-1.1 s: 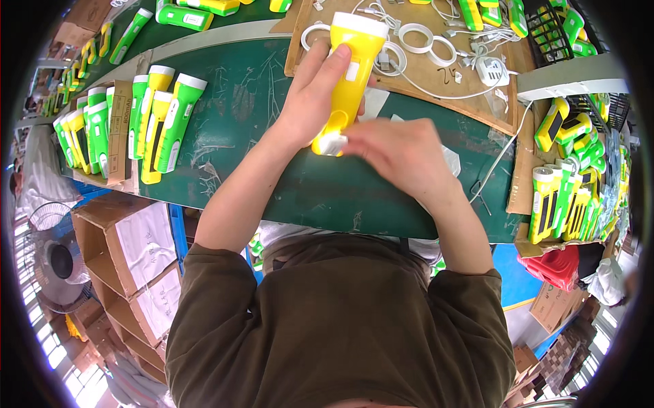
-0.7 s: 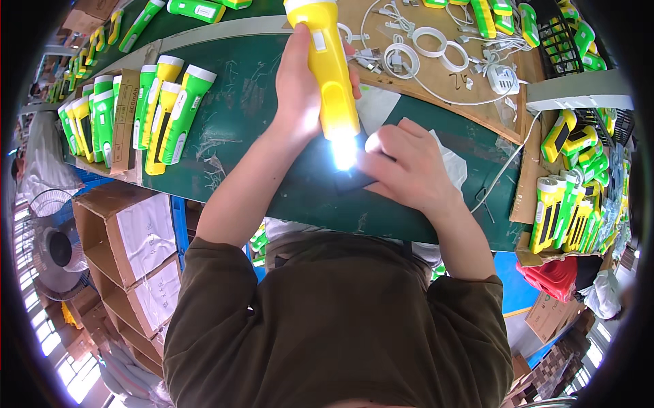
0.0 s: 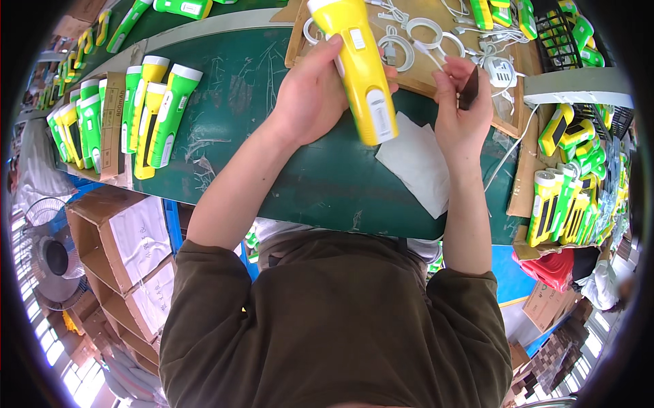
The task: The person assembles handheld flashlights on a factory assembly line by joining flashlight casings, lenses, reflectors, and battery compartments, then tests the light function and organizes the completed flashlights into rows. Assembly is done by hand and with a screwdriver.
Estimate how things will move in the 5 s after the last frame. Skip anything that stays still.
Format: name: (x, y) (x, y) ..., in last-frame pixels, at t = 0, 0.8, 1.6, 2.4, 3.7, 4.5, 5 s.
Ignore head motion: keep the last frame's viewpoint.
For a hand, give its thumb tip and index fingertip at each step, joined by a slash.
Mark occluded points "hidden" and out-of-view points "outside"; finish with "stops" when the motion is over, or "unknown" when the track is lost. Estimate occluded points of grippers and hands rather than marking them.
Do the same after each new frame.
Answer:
green and yellow flashlight: (358, 69) (376, 107) (366, 93) (592, 195) hidden hidden hidden
small black card: (469, 89) (448, 109) (433, 98) (588, 230) (536, 201) (456, 203) (446, 204)
white charging cable: (441, 67) (437, 96) (488, 96) (456, 101) stops
green and yellow flashlight: hidden hidden hidden hidden (165, 13) (233, 59) (215, 66)
green and yellow flashlight: hidden hidden hidden hidden outside (257, 68) (227, 89)
green and yellow flashlight: (173, 115) (173, 115) (173, 115) (173, 115) (173, 115) (173, 115) (170, 100)
left hand: (336, 31)/(371, 41) (354, 51)/(398, 84) (366, 55)/(367, 50) (257, 2)/outside (208, 33)/(201, 7) (255, 125)/(271, 96) (221, 128)/(167, 96)
right hand: (435, 73)/(440, 73) (403, 92)/(420, 83) (409, 85)/(428, 91) (584, 208)/(576, 222) (511, 181)/(525, 194) (432, 188)/(453, 198) (424, 188)/(442, 198)

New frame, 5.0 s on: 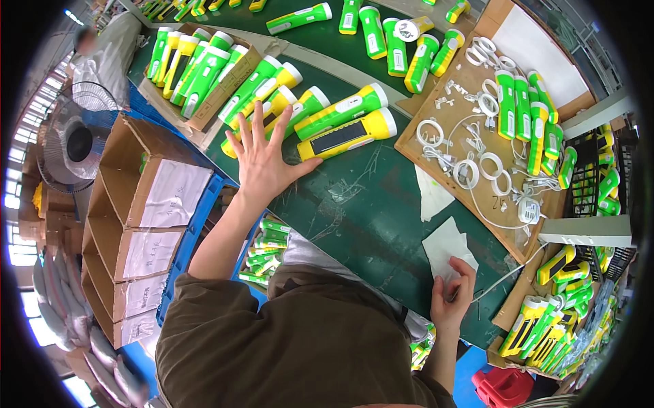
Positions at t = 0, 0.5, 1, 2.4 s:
small black card: (451, 296) (452, 283) (451, 281) (445, 282)
green and yellow flashlight: (342, 111) (342, 111) (357, 116) (176, 58)
green and yellow flashlight: (346, 136) (346, 136) (360, 145) (184, 65)
green and yellow flashlight: (294, 114) (320, 106) (334, 104) (328, 97)
green and yellow flashlight: (260, 120) (288, 102) (301, 89) (301, 89)
left hand: (315, 161)/(293, 108) (341, 160)/(320, 108) (359, 166)/(338, 117) (196, 79)/(180, 60)

